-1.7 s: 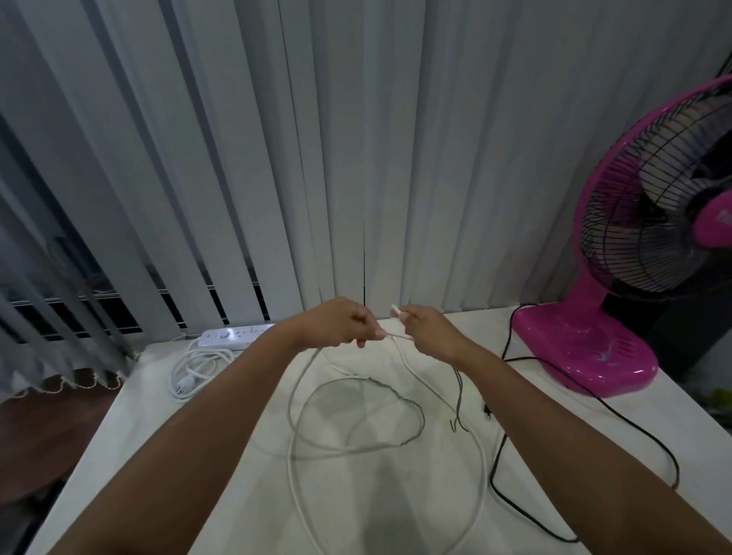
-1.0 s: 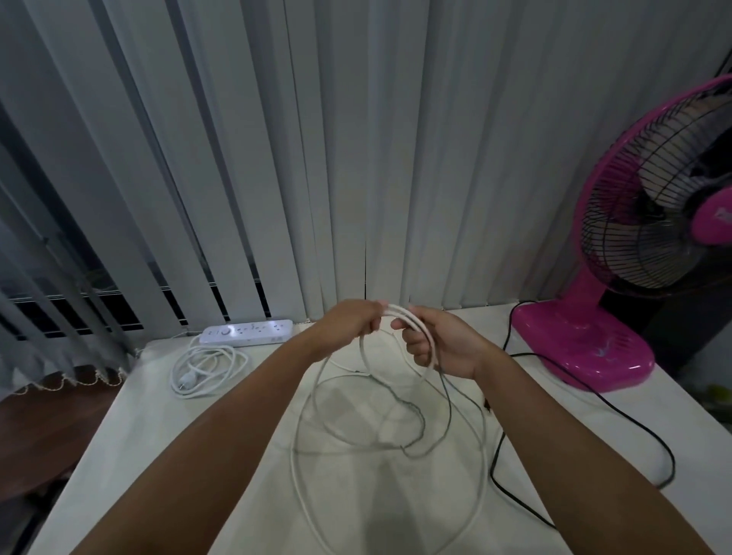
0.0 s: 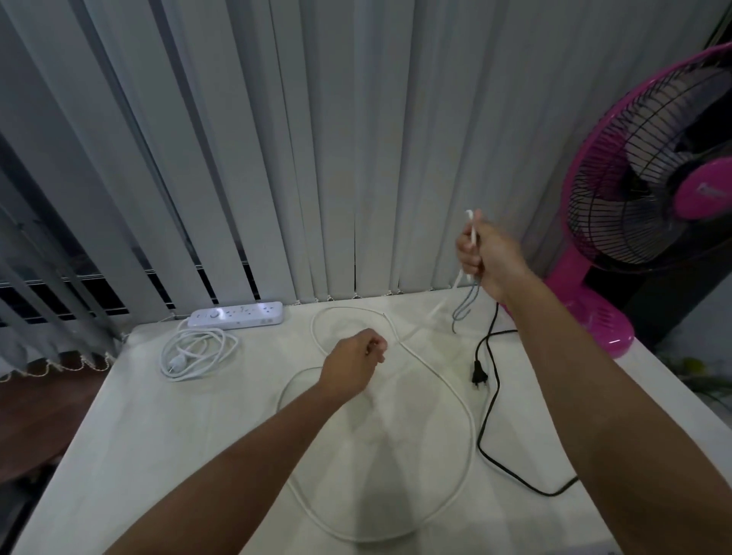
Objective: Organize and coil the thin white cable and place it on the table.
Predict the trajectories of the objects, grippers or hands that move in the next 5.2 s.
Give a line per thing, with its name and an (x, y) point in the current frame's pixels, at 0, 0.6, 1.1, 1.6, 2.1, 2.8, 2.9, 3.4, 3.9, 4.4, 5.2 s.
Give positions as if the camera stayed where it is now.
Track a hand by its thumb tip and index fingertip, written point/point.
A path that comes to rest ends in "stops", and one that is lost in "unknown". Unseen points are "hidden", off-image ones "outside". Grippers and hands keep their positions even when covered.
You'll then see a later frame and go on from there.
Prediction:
thin white cable: (406, 341) (401, 339) (392, 353) (412, 272) (400, 309) (399, 314) (403, 308) (441, 282) (400, 316) (377, 348) (426, 290)
left hand: (380, 346)/(383, 350) (378, 275)/(372, 293) (381, 265)/(366, 295) (370, 303)/(381, 327) (407, 330)/(397, 342) (369, 307)/(373, 319) (355, 307)/(359, 316) (320, 313)/(312, 318) (401, 329)/(404, 320) (365, 281)/(343, 308) (417, 337)/(411, 361)
right hand: (474, 213)/(468, 233) (398, 290)/(404, 313) (406, 279)/(402, 300) (460, 210)/(460, 221) (402, 262)/(402, 286) (419, 271)/(419, 286) (430, 264)/(430, 281) (493, 253)/(494, 262) (399, 288)/(397, 301) (388, 288)/(391, 310) (442, 241)/(427, 262)

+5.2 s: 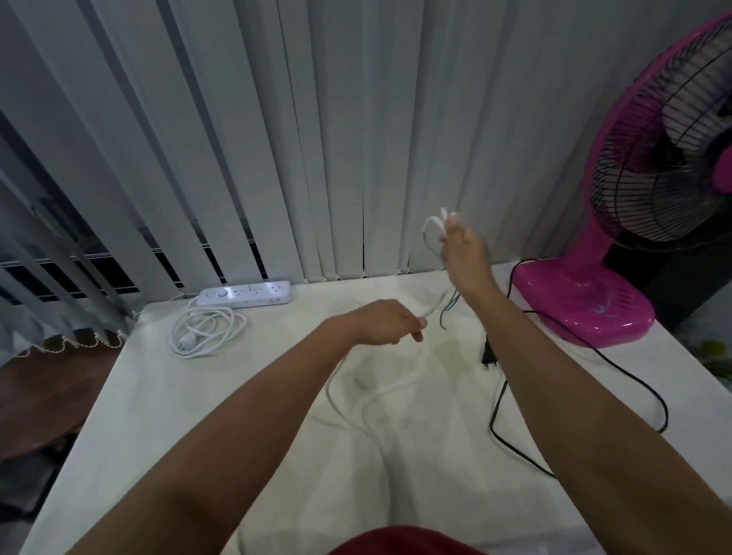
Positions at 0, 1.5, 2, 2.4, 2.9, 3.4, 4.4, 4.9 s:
thin white cable: (437, 269) (410, 314) (414, 260) (437, 249) (404, 298) (387, 319) (433, 259) (388, 321)
left hand: (426, 317)/(420, 341) (396, 259)/(402, 288) (366, 264)/(388, 300) (412, 349)/(401, 361) (400, 269)/(388, 285) (374, 251)/(347, 277) (406, 296)/(384, 318) (378, 273)/(367, 280)
right hand: (455, 217)/(438, 240) (437, 257)/(421, 286) (447, 234)/(439, 240) (469, 207)/(452, 225) (410, 259)/(403, 278) (394, 267)/(376, 299) (450, 219)/(434, 240) (392, 267)/(380, 296)

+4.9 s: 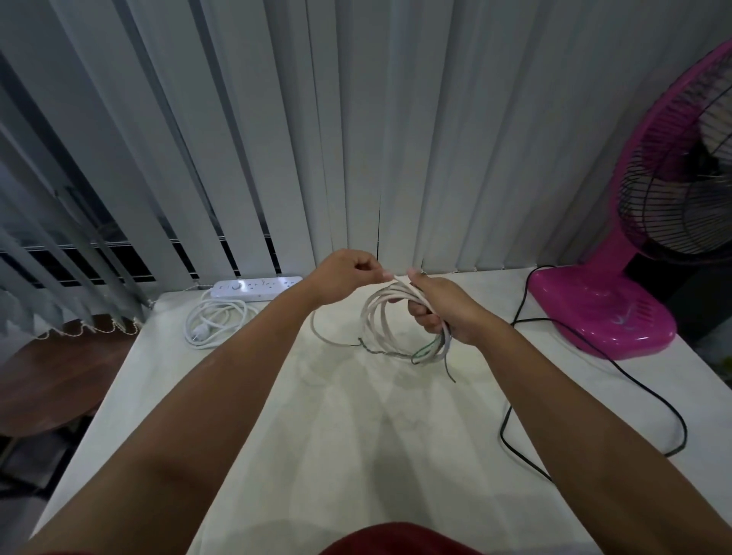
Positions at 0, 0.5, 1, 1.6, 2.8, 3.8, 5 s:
thin white cable: (403, 323) (424, 285) (432, 280) (406, 321) (419, 278) (397, 321) (407, 343)
left hand: (394, 273)/(383, 280) (373, 252)/(370, 286) (414, 328)/(403, 322) (409, 288)/(396, 279) (377, 314)/(379, 320) (408, 286)/(408, 276) (397, 316)/(397, 319)
right hand: (409, 268)/(396, 297) (447, 235)/(422, 254) (459, 237)/(449, 258) (415, 269)/(409, 292) (446, 238)/(439, 254) (411, 266)/(401, 293) (409, 288)/(412, 314)

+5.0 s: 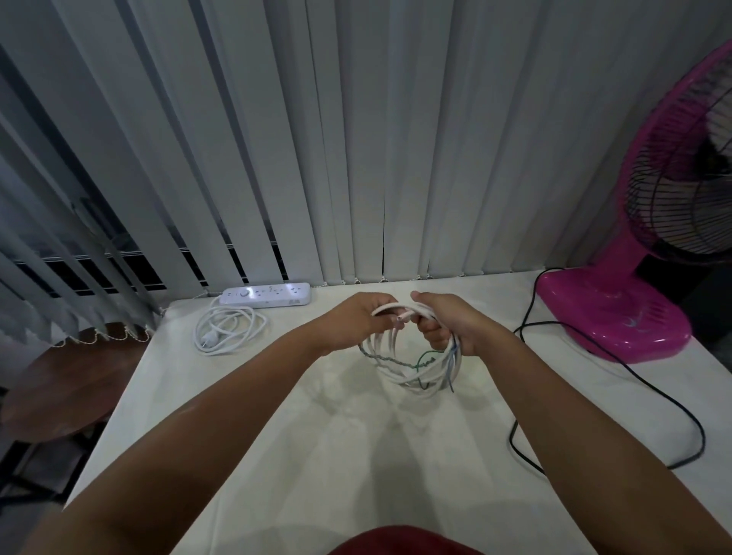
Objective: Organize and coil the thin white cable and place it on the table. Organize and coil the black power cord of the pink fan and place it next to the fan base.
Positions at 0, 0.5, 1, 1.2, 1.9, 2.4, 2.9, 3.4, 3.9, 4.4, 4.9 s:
thin white cable: (412, 348) (411, 359) (400, 341) (396, 337) (372, 319) (366, 315) (371, 308) (367, 305) (362, 293) (363, 300) (363, 300)
black fan power cord: (592, 389) (592, 389) (592, 389) (592, 389) (592, 389) (592, 389) (592, 389) (592, 389) (592, 389) (599, 430) (561, 419)
left hand: (401, 321)/(401, 324) (388, 303)/(395, 289) (362, 286)/(376, 312) (354, 292)/(366, 311) (338, 299)/(348, 300) (334, 298)/(333, 303) (361, 308)/(354, 290) (357, 302)/(350, 286) (375, 301)/(373, 290) (464, 348)/(476, 339) (477, 337)/(485, 340)
right hand: (413, 293)/(416, 319) (399, 305)/(406, 336) (399, 293)/(403, 313) (405, 326)/(410, 321) (383, 295)/(380, 295) (375, 291)/(382, 290) (377, 301)/(389, 284) (376, 295)/(386, 280) (432, 313)/(434, 302) (511, 373)/(509, 360) (490, 383)/(496, 389)

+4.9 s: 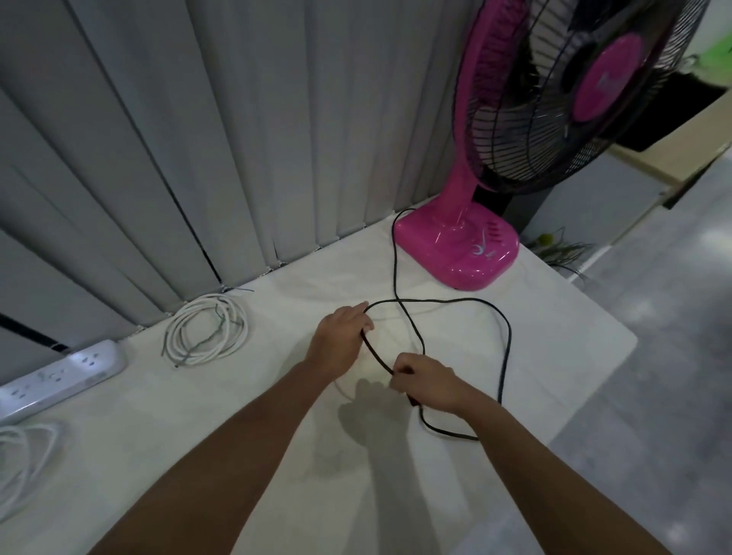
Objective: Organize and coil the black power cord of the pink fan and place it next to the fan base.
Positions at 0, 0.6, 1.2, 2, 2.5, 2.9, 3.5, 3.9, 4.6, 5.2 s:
black fan power cord: (440, 338) (404, 315) (411, 319) (392, 326) (376, 315) (397, 243) (397, 282) (402, 297) (430, 266) (399, 305)
left hand: (359, 327)/(367, 325) (384, 267)/(390, 272) (530, 310)/(518, 307) (471, 264)/(458, 273) (407, 205)/(393, 250) (421, 296)/(426, 321) (477, 265)/(473, 254) (415, 234)/(382, 263) (388, 325)/(408, 309) (396, 261)/(377, 267)
right hand: (389, 380)/(397, 385) (447, 257)/(421, 267) (531, 245)/(517, 261) (470, 264)/(483, 285) (437, 245)/(450, 261) (501, 193)/(513, 202) (458, 249)/(453, 268) (472, 254)/(483, 275) (508, 221)/(504, 228) (420, 253)/(428, 273)

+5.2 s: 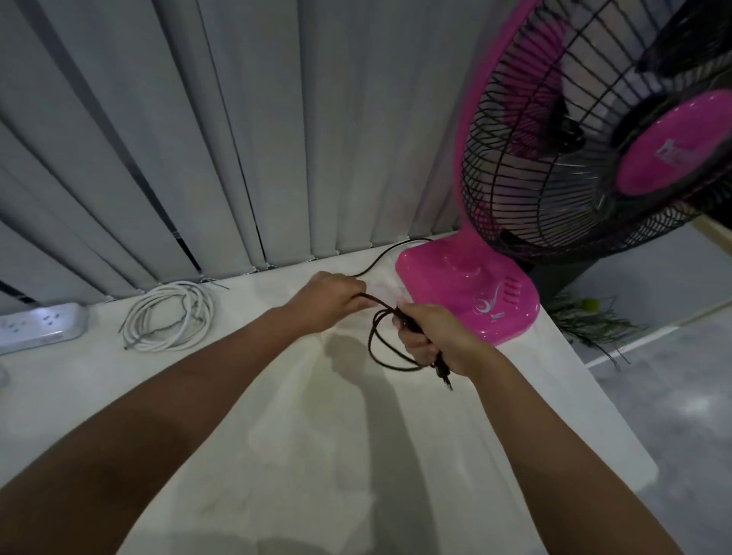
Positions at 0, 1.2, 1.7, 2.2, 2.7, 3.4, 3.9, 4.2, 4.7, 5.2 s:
black fan power cord: (398, 334) (397, 254) (392, 255) (385, 257) (380, 247) (380, 243) (380, 244) (378, 258) (381, 267) (375, 258)
left hand: (371, 301)/(351, 301) (367, 299)/(384, 288) (388, 237)/(374, 270) (373, 255)/(371, 269) (367, 248)/(368, 253) (366, 244)/(367, 248) (365, 244)/(368, 248) (362, 256)/(381, 268) (374, 277)/(365, 268) (372, 254)/(365, 267)
right hand: (398, 300)/(398, 327) (376, 265)/(380, 266) (380, 280)/(376, 275) (391, 283)/(388, 277) (400, 256)/(402, 253) (394, 247)/(393, 254) (387, 245)/(388, 263) (380, 269)/(377, 268) (380, 275)/(376, 273) (381, 260)/(388, 260)

